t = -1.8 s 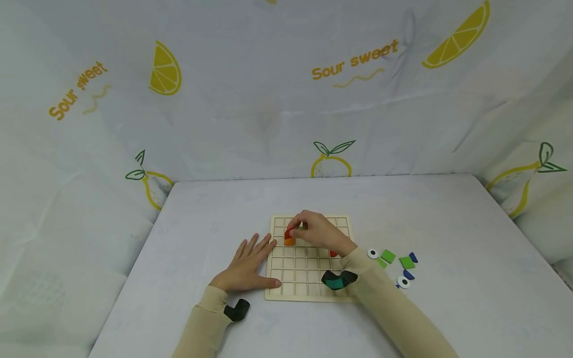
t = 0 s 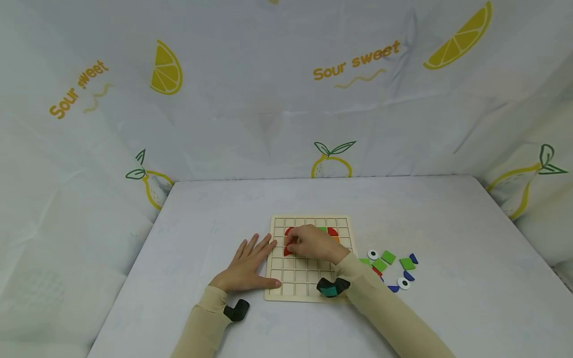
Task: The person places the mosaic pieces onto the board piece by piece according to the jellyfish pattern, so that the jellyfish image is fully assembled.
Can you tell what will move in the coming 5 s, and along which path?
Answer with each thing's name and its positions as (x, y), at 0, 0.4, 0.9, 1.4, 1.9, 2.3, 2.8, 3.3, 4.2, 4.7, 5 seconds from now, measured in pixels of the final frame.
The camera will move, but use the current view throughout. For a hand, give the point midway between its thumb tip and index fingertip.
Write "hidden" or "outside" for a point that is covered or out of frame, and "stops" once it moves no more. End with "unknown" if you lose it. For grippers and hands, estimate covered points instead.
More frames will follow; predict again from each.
right hand: (294, 249) (294, 247) (290, 250) (295, 241) (319, 228) (340, 231) (365, 238) (375, 248) (376, 257) (377, 255) (376, 251)

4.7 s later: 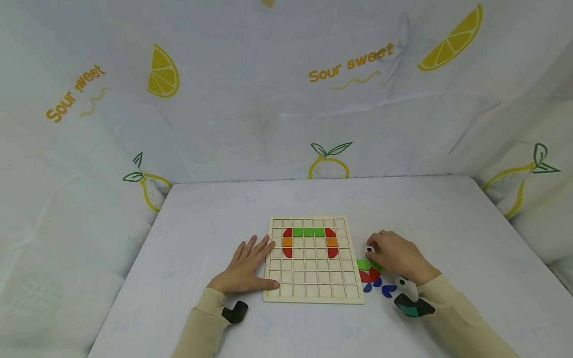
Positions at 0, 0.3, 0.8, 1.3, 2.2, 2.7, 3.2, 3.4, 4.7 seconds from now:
white round eye tile: (370, 249) (368, 246) (358, 237) (345, 233) (325, 235) (321, 237) (320, 240) stops
right hand: (374, 255) (373, 251) (363, 240) (349, 235) (330, 237) (326, 240) (326, 242) (325, 243) (332, 235)

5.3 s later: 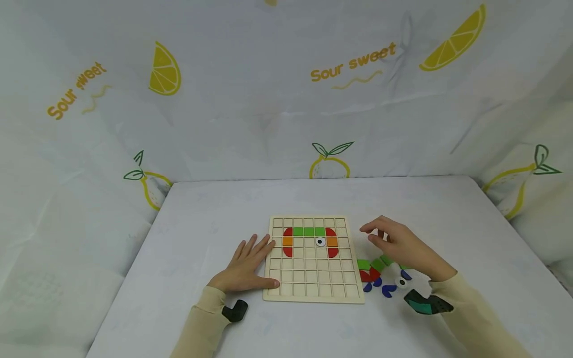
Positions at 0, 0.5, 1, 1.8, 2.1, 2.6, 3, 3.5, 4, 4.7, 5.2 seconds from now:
white round eye tile: (402, 282) (402, 282) (402, 282) (386, 260) (361, 243) (332, 231) (313, 230) (303, 229) (299, 235) (299, 240) (299, 240)
right hand: (372, 238) (396, 259) (408, 282) (389, 266) (366, 247) (336, 235) (318, 233) (307, 232) (302, 237) (302, 244) (302, 244)

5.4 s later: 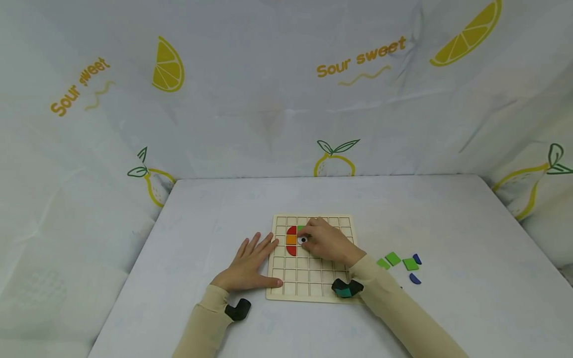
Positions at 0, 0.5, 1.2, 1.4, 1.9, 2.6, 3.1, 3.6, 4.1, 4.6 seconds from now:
green square tile: (369, 265) (369, 265) (369, 265) (369, 265) (369, 265) (368, 264) (365, 249) (365, 234) (353, 222) (337, 230)
right hand: (306, 243) (305, 245) (316, 230) (324, 227) (358, 228) (377, 257) (374, 248) (370, 237) (359, 224) (342, 234)

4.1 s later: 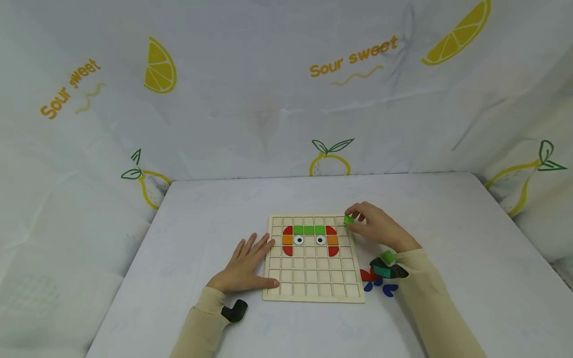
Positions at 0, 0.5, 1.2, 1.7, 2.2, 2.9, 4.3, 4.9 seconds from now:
green square tile: (348, 221) (332, 230) (323, 242) (321, 248) stops
right hand: (354, 223) (338, 234) (328, 246) (325, 252) (325, 254) (325, 254) (376, 234) (393, 255)

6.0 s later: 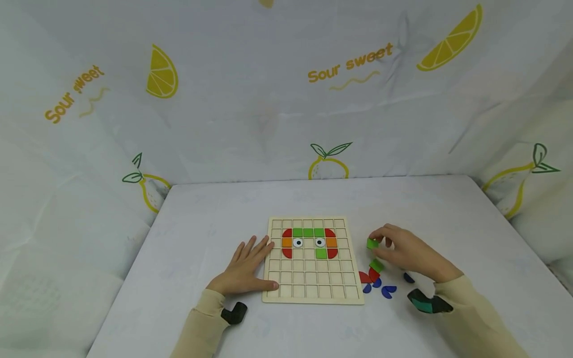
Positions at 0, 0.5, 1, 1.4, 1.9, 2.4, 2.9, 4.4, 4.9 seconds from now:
green square tile: (372, 244) (350, 231) (326, 232) (314, 236) (309, 246) (310, 252) stops
right hand: (378, 249) (356, 236) (330, 237) (319, 240) (313, 250) (313, 255) (313, 256) (365, 248) (391, 253)

